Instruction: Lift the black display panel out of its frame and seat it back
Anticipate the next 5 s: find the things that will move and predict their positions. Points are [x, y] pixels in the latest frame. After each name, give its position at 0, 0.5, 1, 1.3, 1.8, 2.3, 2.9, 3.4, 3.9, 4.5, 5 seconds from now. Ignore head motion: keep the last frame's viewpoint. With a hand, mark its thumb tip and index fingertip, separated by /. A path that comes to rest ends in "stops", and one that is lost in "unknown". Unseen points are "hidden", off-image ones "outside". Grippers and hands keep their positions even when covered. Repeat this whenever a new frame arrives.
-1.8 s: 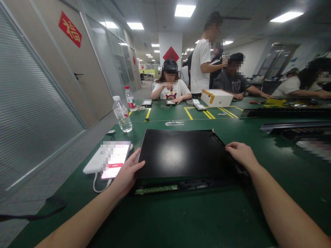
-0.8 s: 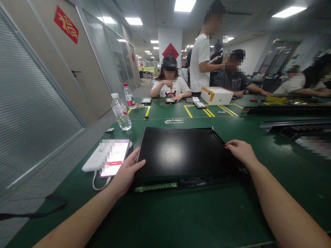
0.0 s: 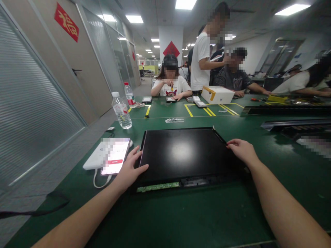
left hand: [148, 163]/[147, 152] [148, 165]/[148, 154] [147, 165]/[147, 155] [148, 165]/[147, 155] [147, 167]/[146, 158] [147, 168]/[146, 158] [151, 171]/[152, 162] [152, 184]/[159, 171] [147, 185]/[157, 176] [147, 185]/[159, 179] [146, 167]/[144, 153]

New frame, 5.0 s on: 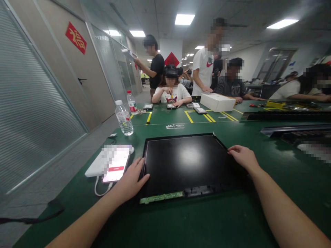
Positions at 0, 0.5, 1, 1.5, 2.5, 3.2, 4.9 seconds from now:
black display panel: [186, 162] [186, 162] [186, 161] [186, 158] [186, 160] [185, 158] [201, 147]
left hand: [147, 174]/[145, 159] [143, 171]/[142, 163] [141, 171]/[144, 164] [143, 163]/[143, 154] [150, 166]/[149, 158] [147, 163]/[147, 154] [147, 163]/[149, 155]
right hand: [230, 152]/[228, 152] [233, 152]/[231, 152] [230, 154]/[228, 153] [230, 154]/[229, 154] [229, 155]/[229, 155] [228, 155]/[227, 155] [247, 144]/[249, 141]

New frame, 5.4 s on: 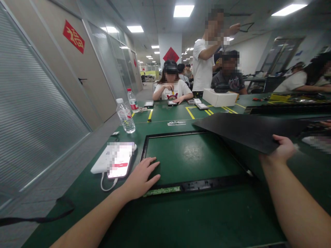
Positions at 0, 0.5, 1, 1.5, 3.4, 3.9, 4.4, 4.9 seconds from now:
black display panel: [251, 129] [255, 131] [259, 133] [252, 133] [230, 129] [212, 137] [195, 143] [177, 148]
left hand: [159, 175]/[160, 163] [158, 176]/[161, 163] [159, 176]/[161, 163] [159, 176]/[161, 163] [157, 170]/[156, 153] [148, 155]/[150, 149] [142, 153]/[143, 151] [129, 153]/[134, 144]

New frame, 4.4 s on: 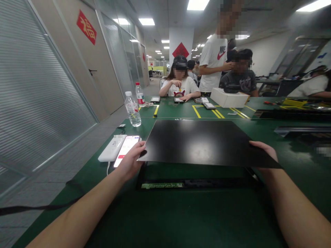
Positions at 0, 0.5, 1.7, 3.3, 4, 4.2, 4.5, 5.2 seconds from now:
black display panel: [201, 142] [182, 145] [187, 151] [191, 152] stops
left hand: [147, 147]/[149, 144] [136, 145]/[141, 137] [149, 148]/[145, 140] [152, 152]/[151, 142] [152, 150]/[151, 143] [153, 149]/[153, 142] [153, 150]/[153, 144] [152, 149]/[151, 145]
right hand: [247, 144]/[245, 143] [232, 150]/[228, 148] [236, 149]/[234, 145] unknown

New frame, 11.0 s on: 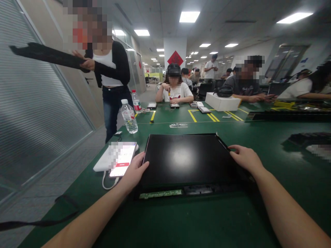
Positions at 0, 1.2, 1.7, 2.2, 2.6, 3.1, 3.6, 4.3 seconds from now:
left hand: [148, 161]/[149, 153] [151, 167]/[150, 163] [150, 168]/[148, 165] [153, 170]/[152, 163] [156, 189]/[162, 170] [152, 191]/[163, 175] [151, 189]/[164, 178] [153, 172]/[153, 160]

